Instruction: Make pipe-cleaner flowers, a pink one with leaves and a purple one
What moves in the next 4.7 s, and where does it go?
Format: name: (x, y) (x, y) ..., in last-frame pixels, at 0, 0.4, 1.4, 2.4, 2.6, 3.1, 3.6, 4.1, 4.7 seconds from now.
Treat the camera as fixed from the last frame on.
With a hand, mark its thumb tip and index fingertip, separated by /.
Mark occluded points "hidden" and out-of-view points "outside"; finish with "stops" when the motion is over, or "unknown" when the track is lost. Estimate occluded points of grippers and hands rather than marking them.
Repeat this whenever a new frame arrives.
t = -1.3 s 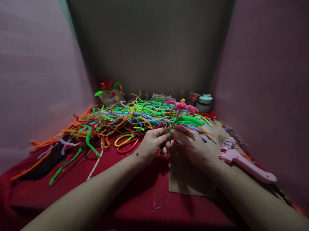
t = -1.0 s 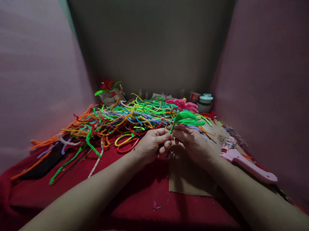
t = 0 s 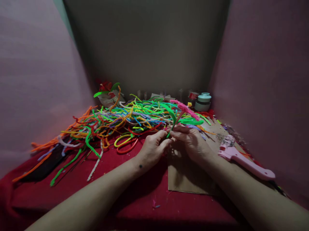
right hand: (171, 132)/(168, 131) (170, 133)/(169, 135) (170, 133)/(171, 135) (172, 132)/(174, 137) (172, 132)/(173, 138) (171, 133)/(174, 139) (171, 132)/(175, 140) (170, 133)/(170, 136) (171, 133)/(169, 134)

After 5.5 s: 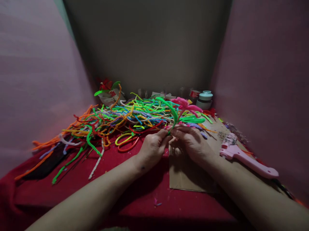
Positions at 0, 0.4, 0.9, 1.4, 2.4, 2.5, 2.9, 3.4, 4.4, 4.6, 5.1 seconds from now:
right hand: (172, 132)/(170, 133) (171, 130)/(163, 134) (171, 134)/(169, 133) (170, 131)/(169, 135) (171, 132)/(167, 133) (172, 131)/(171, 136) (170, 132)/(166, 131) (171, 134)/(165, 128) (172, 133)/(172, 135) (172, 134)/(172, 134) (171, 134)/(173, 137)

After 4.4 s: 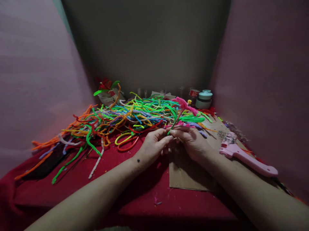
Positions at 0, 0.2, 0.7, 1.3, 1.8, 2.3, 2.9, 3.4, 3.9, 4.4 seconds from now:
right hand: (171, 133)/(172, 134) (171, 133)/(172, 133) (171, 133)/(173, 137) (172, 133)/(167, 130) (171, 131)/(173, 135) unknown

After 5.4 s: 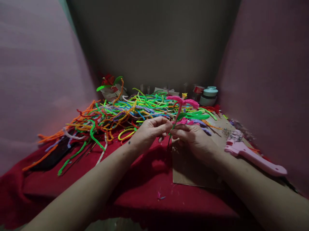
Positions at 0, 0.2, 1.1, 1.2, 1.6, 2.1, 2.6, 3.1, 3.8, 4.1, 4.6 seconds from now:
pink pipe-cleaner flower with green leaf: (178, 114) (173, 116) (180, 115) (181, 115) (184, 115) (185, 115) (182, 113) (178, 114) (169, 118) (168, 118) (166, 119)
left hand: (172, 124)/(171, 127) (173, 124)/(170, 128) (174, 139)/(173, 137) (175, 139)/(173, 137) (176, 134)/(172, 136) (170, 133)/(169, 136) (173, 130)/(171, 134) (176, 126)/(171, 126) (175, 129)/(171, 133) (174, 130)/(173, 134) (174, 130)/(169, 135)
right hand: (170, 131)/(171, 136) (167, 136)/(173, 143) (172, 131)/(173, 134) (173, 130)/(174, 134) (174, 127)/(176, 134) (173, 127)/(173, 133) (172, 128)/(168, 132) (171, 129)/(173, 138) (163, 138)/(168, 148) (167, 141)/(166, 149) (168, 142)/(171, 149)

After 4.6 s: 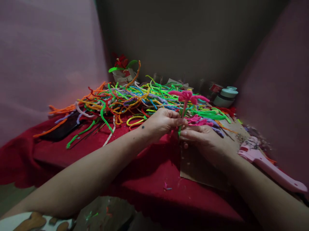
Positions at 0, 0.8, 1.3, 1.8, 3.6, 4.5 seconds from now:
left hand: (193, 123)/(185, 128) (189, 118)/(186, 117) (191, 124)/(181, 128) (194, 126)/(181, 128) (191, 124)/(187, 126) (192, 123)/(182, 127)
right hand: (181, 134)/(183, 143) (183, 131)/(181, 132) (181, 133)/(180, 137) (181, 133)/(183, 140) (185, 131)/(181, 135) (184, 130)/(179, 136)

